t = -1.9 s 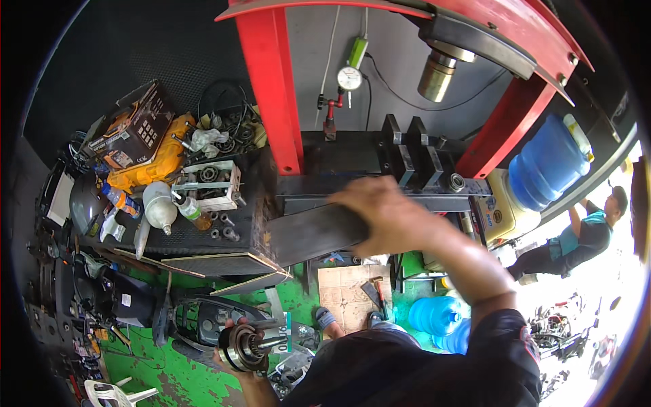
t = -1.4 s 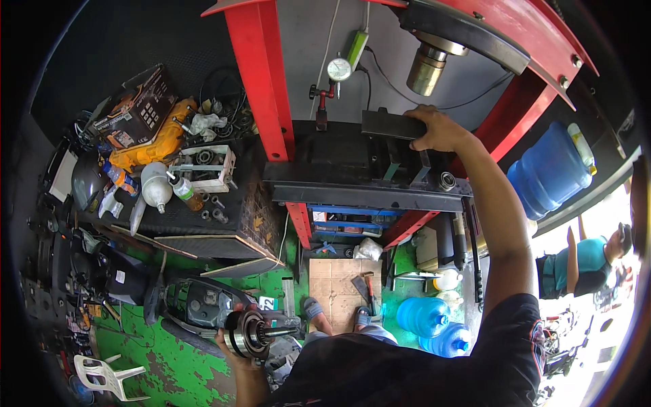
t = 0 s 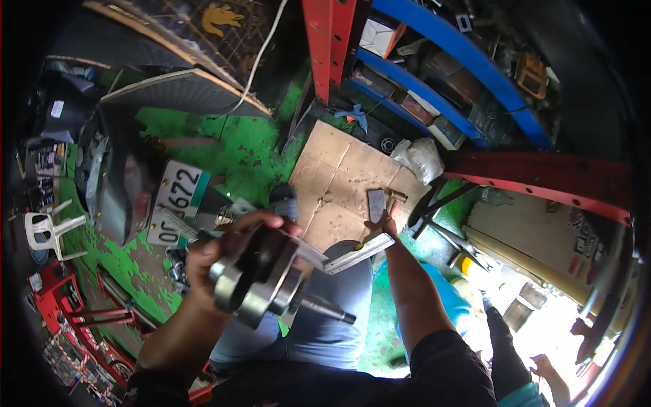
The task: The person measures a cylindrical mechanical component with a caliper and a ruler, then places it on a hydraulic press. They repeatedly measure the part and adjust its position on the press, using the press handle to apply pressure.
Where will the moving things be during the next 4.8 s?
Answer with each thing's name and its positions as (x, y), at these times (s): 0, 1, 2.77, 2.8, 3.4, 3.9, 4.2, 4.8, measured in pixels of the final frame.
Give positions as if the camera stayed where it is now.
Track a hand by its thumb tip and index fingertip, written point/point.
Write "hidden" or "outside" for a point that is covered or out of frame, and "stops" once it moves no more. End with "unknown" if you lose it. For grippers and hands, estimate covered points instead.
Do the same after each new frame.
steel crankshaft with connecting rod: (259, 275) (233, 235) hidden hidden hidden hidden hidden hidden
metal try square ruler: (336, 263) (306, 211) hidden hidden hidden hidden hidden hidden
left hand: (200, 242)/(277, 218) (179, 213)/(232, 183) unknown

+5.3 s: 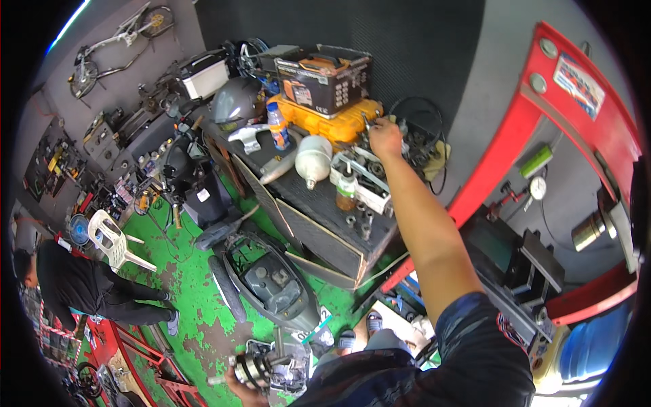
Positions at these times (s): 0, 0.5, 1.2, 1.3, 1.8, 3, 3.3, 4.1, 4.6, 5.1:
steel crankshaft with connecting rod: (252, 370) hidden hidden hidden (244, 329) (294, 319) (296, 320) (312, 316) (316, 317) (327, 313)
metal try square ruler: (279, 351) hidden hidden hidden hidden (333, 315) (336, 316) (353, 315) (356, 317) (382, 310)
steel bearing separator with bolts: (371, 130) (378, 124) (387, 106) (383, 96) (378, 189) (487, 254) (494, 255) (548, 262) stops
left hand: (226, 365)/(239, 352) (241, 395)/(260, 406) (235, 388)/(257, 398) (230, 388)/(253, 399) (220, 315)/(238, 306) (271, 301)/(294, 296) (276, 301)/(299, 297) (293, 295)/(317, 291) (297, 297)/(320, 294) (307, 292)/(332, 289)
right hand: (376, 128)/(379, 124) (372, 130)/(375, 129) (398, 87)/(402, 99) (397, 85)/(392, 93) (415, 177)/(404, 178) (486, 265)/(494, 262) (496, 261)/(499, 266) (556, 268)/(551, 266) (540, 276)/(553, 279) (530, 279)/(552, 257)

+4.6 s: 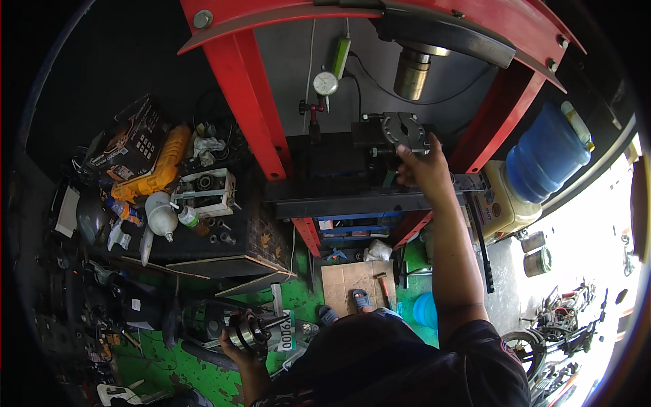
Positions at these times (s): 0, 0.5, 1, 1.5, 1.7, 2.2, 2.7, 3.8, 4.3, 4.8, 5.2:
steel crankshaft with connecting rod: (248, 332) (251, 323) (253, 299) (262, 277) (262, 278) (213, 305) (155, 376) (139, 363) (142, 352) (144, 349) (146, 346)
metal try square ruler: (277, 307) (279, 291) (283, 267) (311, 230) (319, 213) (177, 211) (82, 307) (70, 331) (72, 325) (76, 320) (70, 300)
left hand: (221, 329)/(234, 313) (222, 320)/(238, 302) (213, 292)/(238, 263) (204, 264)/(245, 222) (206, 270)/(241, 230) (157, 298)/(182, 274) (120, 394)/(124, 346) (107, 386)/(109, 336) (109, 375)/(111, 326) unknown
right hand: (400, 150)/(427, 139) (396, 158)/(403, 123) (396, 172)/(407, 133) (324, 232)/(312, 200) (315, 212)/(313, 203) (203, 192)/(186, 124) (62, 293)/(33, 212) (48, 306)/(24, 225) (54, 304)/(28, 225) (59, 299)/(37, 224) (72, 279)/(55, 220)

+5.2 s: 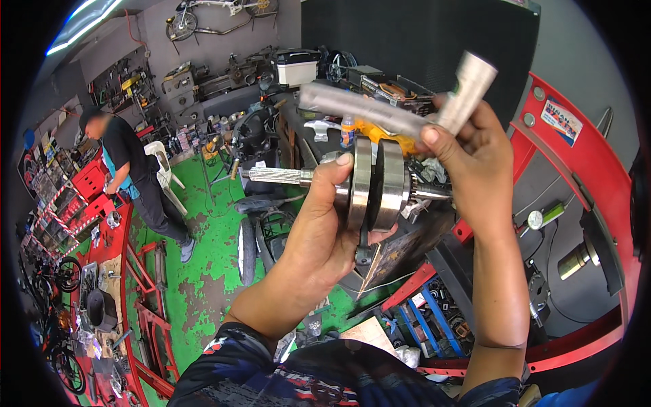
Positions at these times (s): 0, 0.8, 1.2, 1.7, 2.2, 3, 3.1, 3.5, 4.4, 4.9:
steel crankshaft with connecting rod: (374, 186) (412, 165) (411, 178) (411, 181) (409, 182) (405, 183) (403, 183) (404, 184) (380, 183) (382, 189)
metal try square ruler: (389, 116) (443, 128) (451, 92) (417, 115) (413, 118) (410, 120) (408, 120) (410, 122) (384, 120) (383, 126)
left hand: (334, 155)/(374, 159) (377, 130)/(409, 132) (364, 133)/(419, 150) (362, 133)/(416, 150) (360, 137)/(411, 151) (358, 138)/(407, 150) (356, 138)/(406, 149) (355, 139)/(406, 149) (327, 143)/(382, 152) (330, 148)/(383, 157)
right hand: (427, 124)/(441, 100) (469, 131)/(472, 139) (497, 86)/(495, 87) (460, 106)/(469, 87) (454, 111)/(465, 90) (451, 113)/(459, 94) (450, 113)/(458, 93) (452, 113)/(459, 95) (423, 112)/(433, 83) (426, 116)/(433, 97)

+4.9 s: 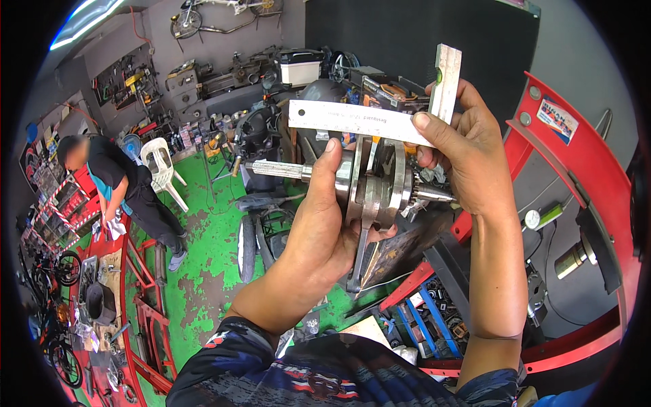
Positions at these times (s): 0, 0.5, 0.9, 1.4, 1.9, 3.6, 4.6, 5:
steel crankshaft with connecting rod: (375, 182) (404, 209) (421, 229) (431, 230) (425, 207) (440, 211) (436, 206) (434, 205)
metal try square ruler: (376, 122) (427, 129) (413, 174) (435, 189) (470, 199) (448, 159) (443, 158) (442, 157)
left hand: (325, 143)/(377, 152) (371, 164)/(421, 179) (397, 181)/(442, 215) (420, 275)/(415, 198) (416, 219)/(403, 173) (419, 165)/(454, 188) (420, 165)/(451, 188) (420, 164)/(449, 185)
right hand: (416, 112)/(425, 94) (453, 150)/(451, 144) (458, 198)/(436, 195) (460, 228)/(432, 205) (460, 229)/(462, 224) (481, 158)/(493, 146) (476, 158)/(485, 149) (474, 158)/(484, 149)

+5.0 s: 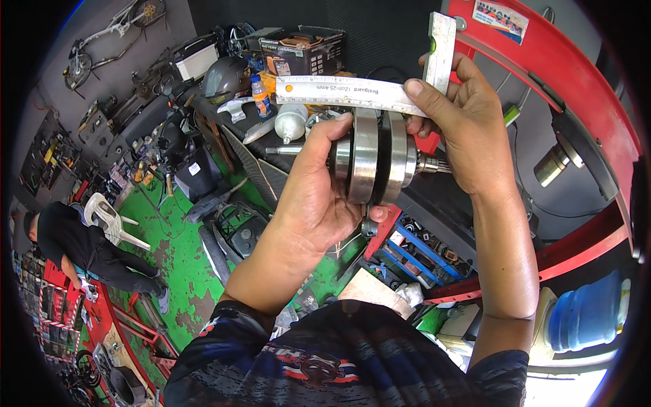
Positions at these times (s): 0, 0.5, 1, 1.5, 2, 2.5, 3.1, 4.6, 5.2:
steel crankshaft with connecting rod: (375, 158) (313, 162) (199, 224) (198, 225) (262, 196) (264, 213) (280, 207) (524, 200) (525, 201)
metal try square ruler: (366, 94) (289, 92) (152, 159) (151, 166) (329, 74) (359, 132) (337, 119) hidden hidden
left hand: (339, 113)/(386, 126) (258, 127)/(314, 123) (139, 217)/(185, 182) (141, 217)/(188, 183) (218, 181)/(266, 165) (232, 205)/(261, 186) (253, 195)/(276, 180) (527, 214)/(519, 169) (523, 219)/(518, 185)
right hand: (410, 82)/(419, 68) (325, 73)/(338, 51) (155, 143)/(171, 98) (156, 148)/(170, 106) (368, 82)/(388, 59) (384, 159)/(379, 142) (355, 129)/(358, 121) (538, 215)/(539, 210) (555, 228)/(562, 217)

